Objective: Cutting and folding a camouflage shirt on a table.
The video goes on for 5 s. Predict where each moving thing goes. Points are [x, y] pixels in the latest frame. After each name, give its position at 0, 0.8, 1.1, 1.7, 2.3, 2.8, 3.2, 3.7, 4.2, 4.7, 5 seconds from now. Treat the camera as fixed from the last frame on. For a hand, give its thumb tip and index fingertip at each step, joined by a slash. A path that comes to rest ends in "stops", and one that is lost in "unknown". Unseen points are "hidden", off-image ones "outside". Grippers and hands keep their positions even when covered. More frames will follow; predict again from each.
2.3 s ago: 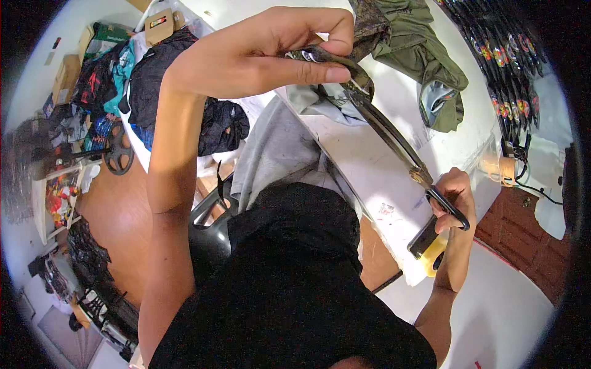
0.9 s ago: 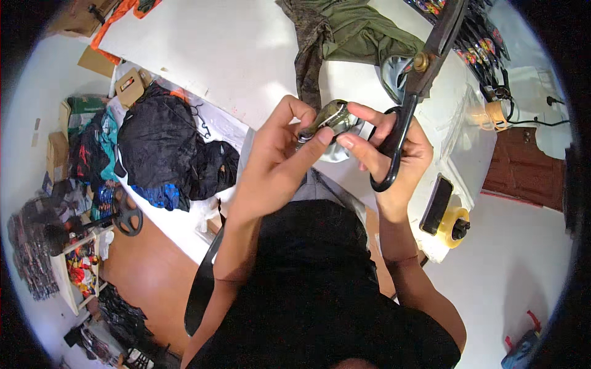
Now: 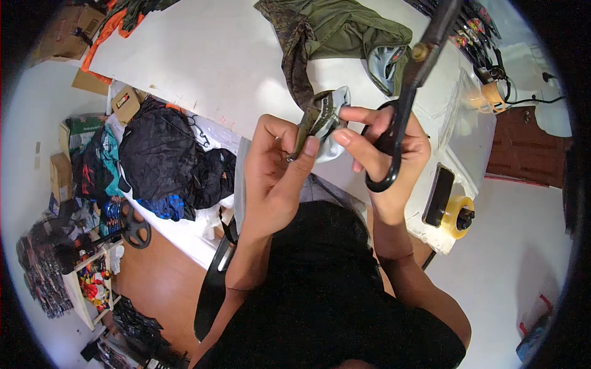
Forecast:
green camouflage shirt: [332, 28] [336, 37] [335, 34] [332, 35] [332, 35] [334, 36] [336, 36] [328, 31] [291, 20] [272, 24] [271, 27]
large black tailor scissors: [420, 55] [439, 68] [452, 66] [410, 48] [412, 50] [410, 51] [419, 56] [395, 94] [407, 82] [421, 77] [428, 79]
left hand: [313, 142]/[289, 149] [328, 145]/[309, 148] [321, 140]/[297, 147] [332, 148]/[316, 157] [332, 150]/[326, 157] [325, 155]/[324, 159] [324, 160]/[318, 161] [295, 102]/[269, 108] [231, 53]/[211, 55] [235, 46]/[212, 54] [238, 44]/[214, 52]
right hand: [341, 131]/[373, 130] [362, 121]/[386, 127] [366, 125]/[395, 131] [360, 118]/[386, 118] [359, 121]/[386, 120] [361, 125]/[391, 124] [375, 128]/[400, 126] [361, 172]/[391, 158] [407, 112]/[441, 113] [446, 110]/[451, 93] [451, 112]/[456, 93]

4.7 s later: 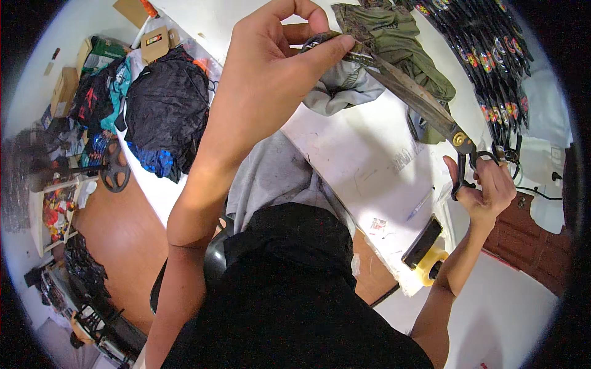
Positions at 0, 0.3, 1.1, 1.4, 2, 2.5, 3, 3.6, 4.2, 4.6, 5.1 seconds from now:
green camouflage shirt: [392, 44] [395, 47] [409, 61] [405, 67] [405, 66] [413, 62] [401, 53] [389, 46] [330, 56] [338, 63] [330, 88]
large black tailor scissors: [459, 139] [463, 143] [449, 123] [407, 109] [388, 128] [401, 124] [417, 126] [399, 109] [396, 50] [391, 58] [400, 93]
left hand: [346, 40]/[326, 34] [355, 41]/[333, 35] [361, 86]/[344, 79] [354, 134]/[332, 140] [296, 146]/[292, 148] [290, 183]/[322, 183] [186, 122]/[185, 117] [350, 70]/[347, 46] [280, 96]/[272, 83] [287, 81]/[280, 69] [346, 15]/outside
right hand: [467, 174]/[477, 162] [471, 177]/[481, 164] [416, 155]/[425, 163] [361, 162]/[374, 162] [343, 170]/[356, 169] [367, 157]/[374, 160] [386, 149]/[389, 155] [369, 121]/[371, 128] [369, 66]/[371, 65] [374, 82]/[377, 75] [375, 104]/[375, 104]

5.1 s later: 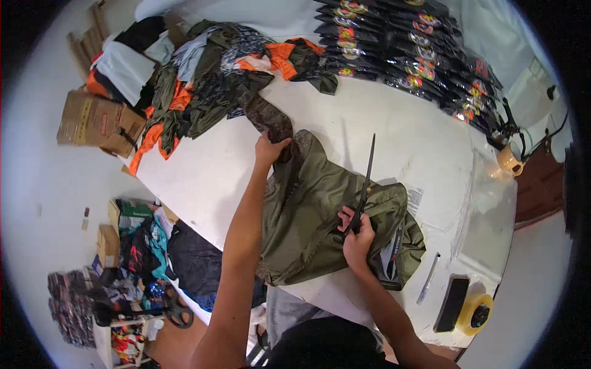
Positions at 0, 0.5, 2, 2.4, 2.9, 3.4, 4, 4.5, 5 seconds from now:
green camouflage shirt: [314, 212] [329, 215] [311, 237] [303, 237] [294, 245] [289, 248] [286, 248] [293, 247] [296, 249]
large black tailor scissors: [365, 189] [392, 202] [358, 221] [353, 225] [342, 224] [327, 230] [351, 233] [369, 242] [361, 238]
left hand: [289, 139]/[267, 131] [268, 95]/[266, 74] [305, 273]/[304, 268] [307, 274]/[304, 265] [322, 291]/[321, 282] [303, 287]/[313, 289] [296, 291]/[307, 288] [309, 300]/[306, 292] [312, 312]/[304, 297]
right hand: [347, 217]/[348, 217] [367, 213]/[367, 213] [332, 265]/[342, 258] [333, 279]/[348, 266] [329, 282]/[339, 266] [323, 286]/[335, 271] [337, 293]/[348, 279] [339, 294]/[355, 283] [344, 297]/[356, 284]

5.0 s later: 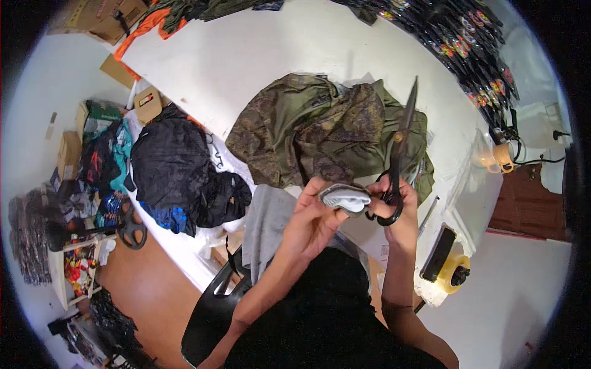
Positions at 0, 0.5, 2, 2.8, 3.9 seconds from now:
green camouflage shirt: [328, 132] [324, 130] [320, 116] [325, 113] [298, 119]
large black tailor scissors: [400, 138] [385, 132] [497, 132] [494, 133] [471, 155]
left hand: [334, 213]/[328, 192] [306, 197]/[309, 161] [380, 169]/[372, 123] [376, 174]/[359, 126] [375, 167]/[335, 104]
right hand: [370, 202]/[382, 190] [368, 186]/[372, 172] [402, 176]/[434, 191] [410, 175]/[438, 193] [406, 208]/[424, 221]

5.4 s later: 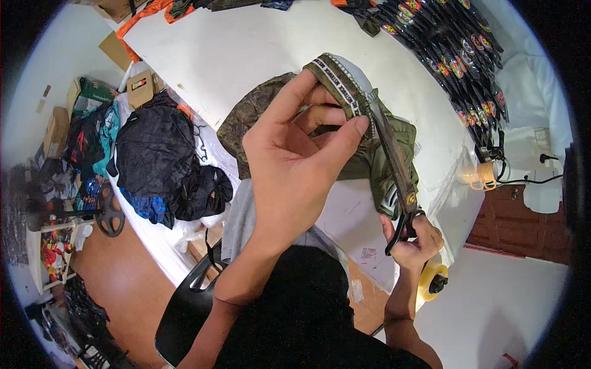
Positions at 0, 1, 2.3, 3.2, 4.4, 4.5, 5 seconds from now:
green camouflage shirt: [346, 148] [340, 136] [328, 141] [297, 111] [382, 135] [376, 135] [369, 135]
large black tailor scissors: [408, 196] [409, 196] [420, 197] [404, 161] [367, 135] [353, 135] [337, 140]
left hand: [363, 125]/[328, 66] [362, 125]/[329, 67] [361, 136]/[328, 71] [344, 154]/[326, 108] [328, 172]/[306, 134] [329, 171]/[305, 133] [325, 162]/[314, 137]
right hand: [384, 217]/[406, 230] [391, 211]/[410, 230] [388, 223]/[413, 236] [365, 219]/[384, 218] [335, 164]/[345, 175] [328, 158]/[336, 174] [317, 169]/[325, 178]

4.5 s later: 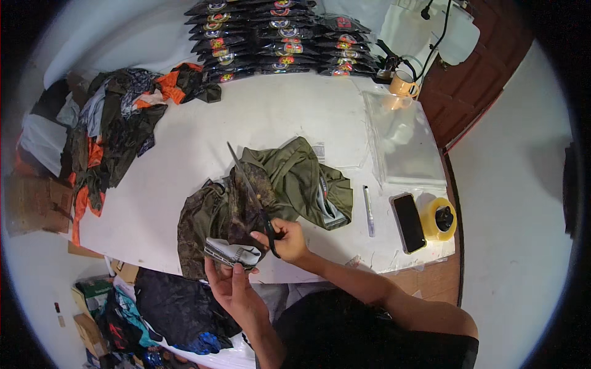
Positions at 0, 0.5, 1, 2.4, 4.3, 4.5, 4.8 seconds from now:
green camouflage shirt: [263, 192] [263, 192] [266, 192] [259, 199] [248, 212] [244, 208] [251, 211]
large black tailor scissors: [257, 201] [252, 215] [257, 211] [254, 215] [284, 191] [285, 191] [309, 191]
left hand: [237, 264]/[210, 250] [241, 251]/[225, 239] [233, 243]/[234, 228] [239, 245]/[236, 232] [243, 303]/[258, 295] [232, 247]/[238, 252] [230, 90]/[230, 65]
right hand: [256, 234]/[271, 238] [256, 247]/[270, 245] [258, 242]/[275, 242] [257, 244]/[267, 245] [275, 223]/[283, 227] [272, 223]/[281, 228] [298, 224]/[308, 230]

